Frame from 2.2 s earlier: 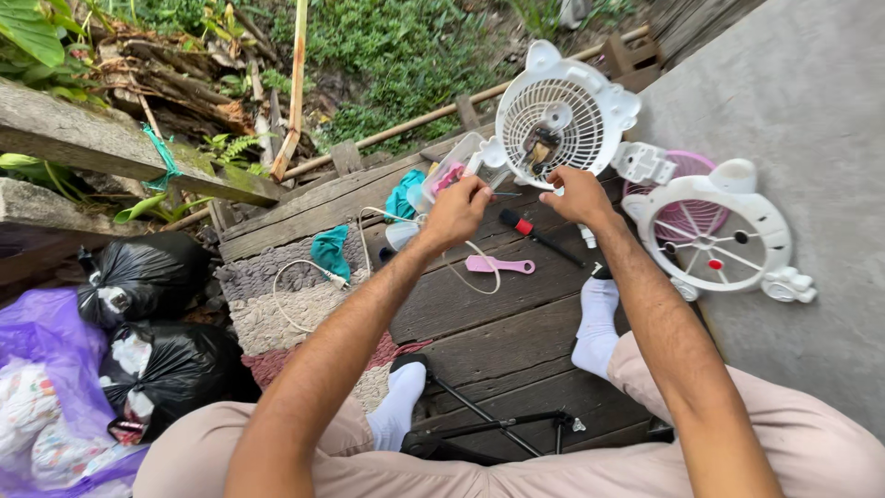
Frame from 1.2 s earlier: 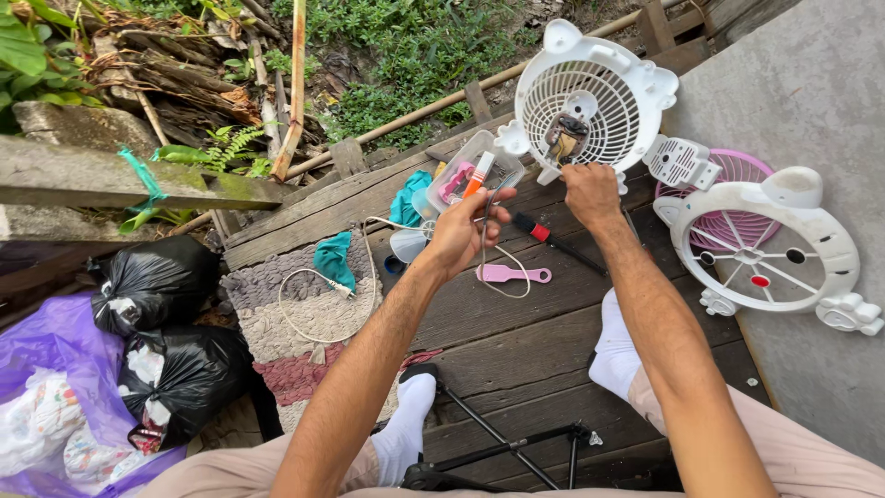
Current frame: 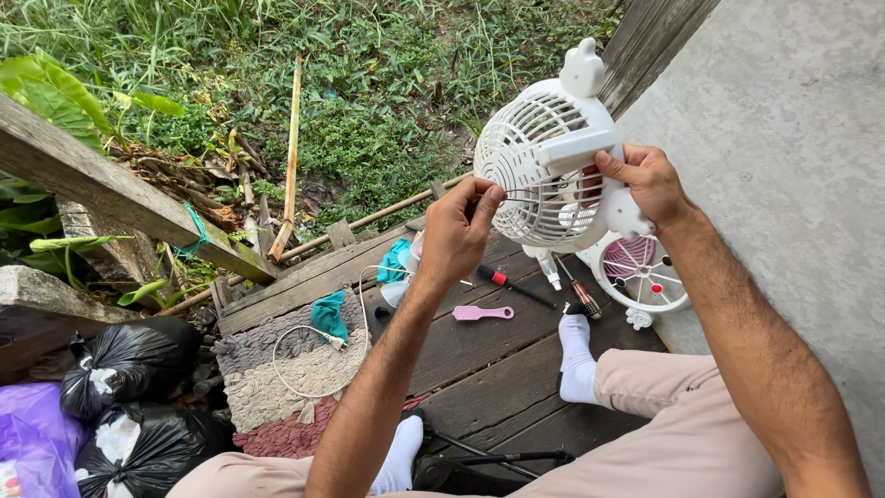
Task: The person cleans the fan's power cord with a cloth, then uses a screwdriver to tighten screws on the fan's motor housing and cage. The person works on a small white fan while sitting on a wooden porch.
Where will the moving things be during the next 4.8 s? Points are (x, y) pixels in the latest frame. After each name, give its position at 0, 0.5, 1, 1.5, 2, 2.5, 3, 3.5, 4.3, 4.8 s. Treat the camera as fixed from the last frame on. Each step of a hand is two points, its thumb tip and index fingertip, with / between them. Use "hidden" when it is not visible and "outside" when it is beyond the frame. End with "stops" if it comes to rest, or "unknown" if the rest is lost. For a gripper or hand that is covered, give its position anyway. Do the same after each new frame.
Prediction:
white fan rear cage with motor: (549, 163) (547, 175) (538, 182) (527, 194) (522, 205) (515, 211) (512, 211) (516, 211) stops
left hand: (499, 191)/(499, 195) (500, 201)/(504, 187) (496, 202)/(496, 190) (501, 214)/(495, 200) (502, 206)/(493, 203) (499, 208)/(488, 205) (487, 204)/(477, 204) (497, 214)/(485, 209) (485, 212)/(477, 223) (472, 222)/(483, 216)
right hand: (602, 153)/(588, 168) (608, 164)/(591, 181) (595, 176)/(580, 191) (583, 183)/(569, 197) (582, 189)/(565, 203) (570, 189)/(553, 204) (561, 193)/(545, 206) (563, 194)/(548, 206) (556, 201)/(544, 210) (554, 201)/(542, 211)

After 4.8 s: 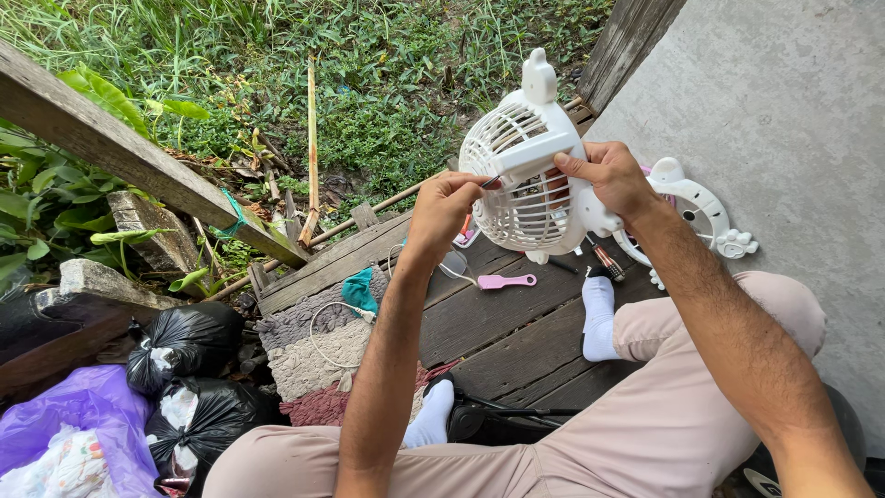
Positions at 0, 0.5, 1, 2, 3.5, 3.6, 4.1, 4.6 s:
white fan rear cage with motor: (530, 169) (533, 174) (533, 177) (528, 188) (537, 178) (539, 178) (556, 138) (540, 144)
left hand: (483, 185)/(494, 180) (486, 178)/(479, 173) (487, 178)/(478, 166) (490, 193)/(477, 193) (487, 192)/(482, 183) (487, 192)/(485, 183) (512, 189)/(482, 169) (496, 199)/(464, 180)
right hand: (562, 157)/(551, 170) (558, 159)/(549, 174) (553, 158)/(546, 176) (546, 165)/(542, 185) (553, 164)/(547, 179) (552, 165)/(546, 180) (521, 198)/(533, 201) (493, 233)/(500, 221)

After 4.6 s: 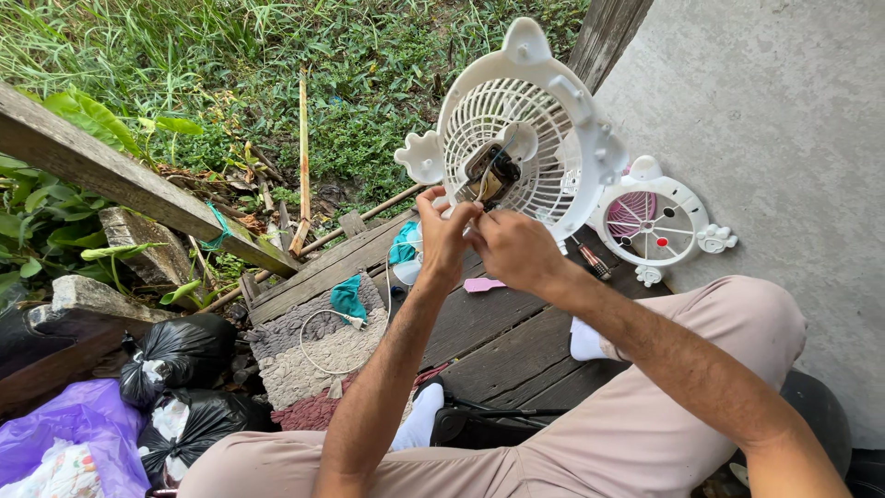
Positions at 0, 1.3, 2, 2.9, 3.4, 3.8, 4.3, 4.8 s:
white fan rear cage with motor: (516, 149) (492, 164) (505, 181) (510, 249) (507, 244) (484, 226) (472, 205) (468, 201)
left hand: (476, 206)/(446, 188) (427, 212)/(417, 197) (430, 213)/(429, 203) (482, 237)/(466, 193) (490, 232)/(483, 218) (473, 225)/(468, 230) (464, 207)/(457, 211) (462, 203)/(455, 207)
right hand: (475, 239)/(481, 226) (526, 166)/(530, 161) (525, 168)/(527, 169) (485, 240)/(488, 247) (487, 231)/(486, 237) (543, 157)/(536, 160) (557, 233)/(562, 225) (564, 255)/(563, 247)

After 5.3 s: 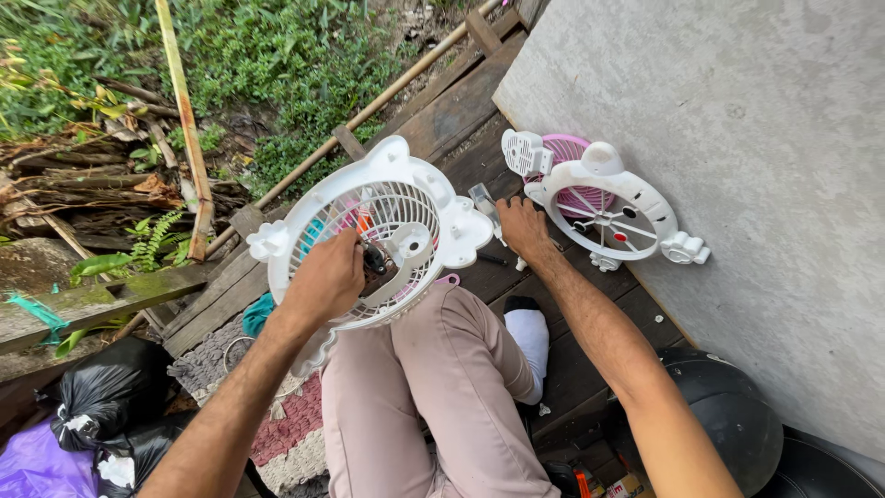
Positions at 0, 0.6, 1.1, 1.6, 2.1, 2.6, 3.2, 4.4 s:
white fan rear cage with motor: (366, 241) (383, 259) (410, 352) (418, 360) (418, 370) (419, 360) (417, 349) (419, 341)
screwdriver with patterned handle: (501, 214) (510, 181) (457, 420) (459, 407) (440, 423) (424, 466) (407, 482) (396, 476)
left hand: (360, 249)/(354, 250) (368, 278)/(370, 270) (385, 365)/(384, 355) (384, 362)/(382, 348) (380, 355)/(375, 348) (380, 350)/(379, 345) (378, 345)/(376, 340) (368, 327)/(366, 318)
right hand: (509, 221)/(505, 209) (510, 176)/(507, 149) (415, 343)/(419, 317) (431, 340)/(413, 299) (453, 377)/(440, 328) (448, 397)/(450, 358) (428, 393)/(426, 369) (428, 377)/(431, 355)

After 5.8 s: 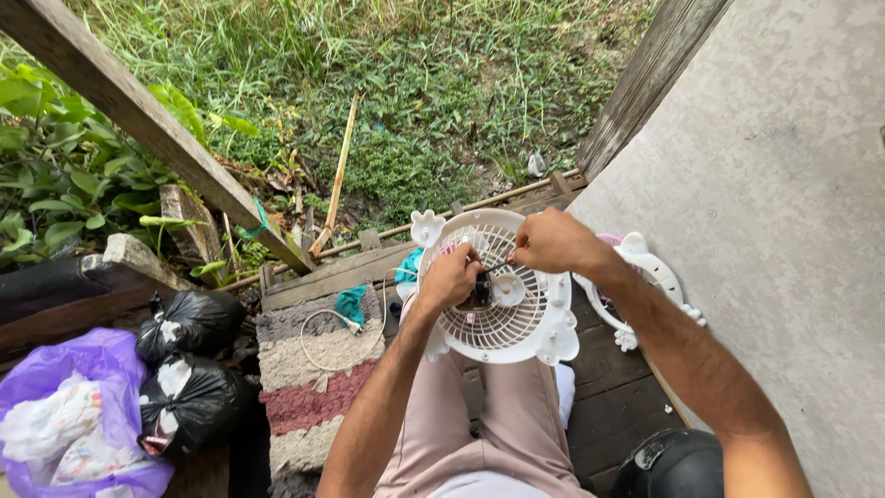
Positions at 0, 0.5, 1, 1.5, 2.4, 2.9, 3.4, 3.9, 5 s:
screwdriver with patterned handle: (513, 257) (507, 260) (509, 260) (494, 268) (501, 255) stops
right hand: (514, 258)/(521, 252) (511, 261)/(512, 255) (515, 265)/(512, 257) (500, 265)/(514, 262) (498, 273)/(476, 237) (502, 269)/(484, 240) (497, 262)/(479, 223) (492, 257)/(489, 230) (502, 263)/(480, 233)

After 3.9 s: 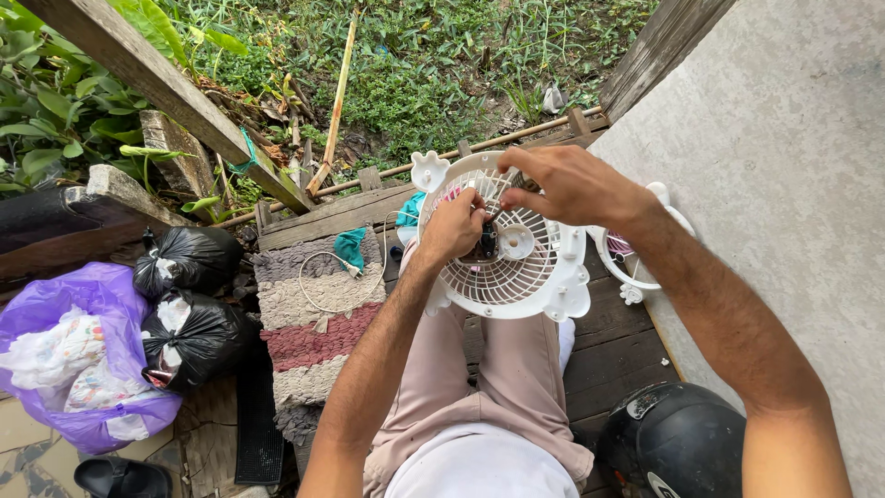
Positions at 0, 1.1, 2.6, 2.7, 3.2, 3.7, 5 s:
screwdriver with patterned handle: (507, 194) (512, 200) (518, 237) (513, 224) (509, 225) (511, 237) (528, 257)
left hand: (480, 211)/(478, 208) (483, 212)/(479, 210) (482, 218)/(480, 215) (483, 219)/(481, 216) (427, 188)/(414, 175) (454, 209)/(439, 188) (489, 208)/(488, 205)
right hand: (503, 205)/(500, 174) (514, 211)/(490, 177) (513, 246)/(513, 225) (502, 235)/(501, 209) (492, 205)/(491, 204) (493, 209)/(491, 204) (500, 211)/(504, 200)

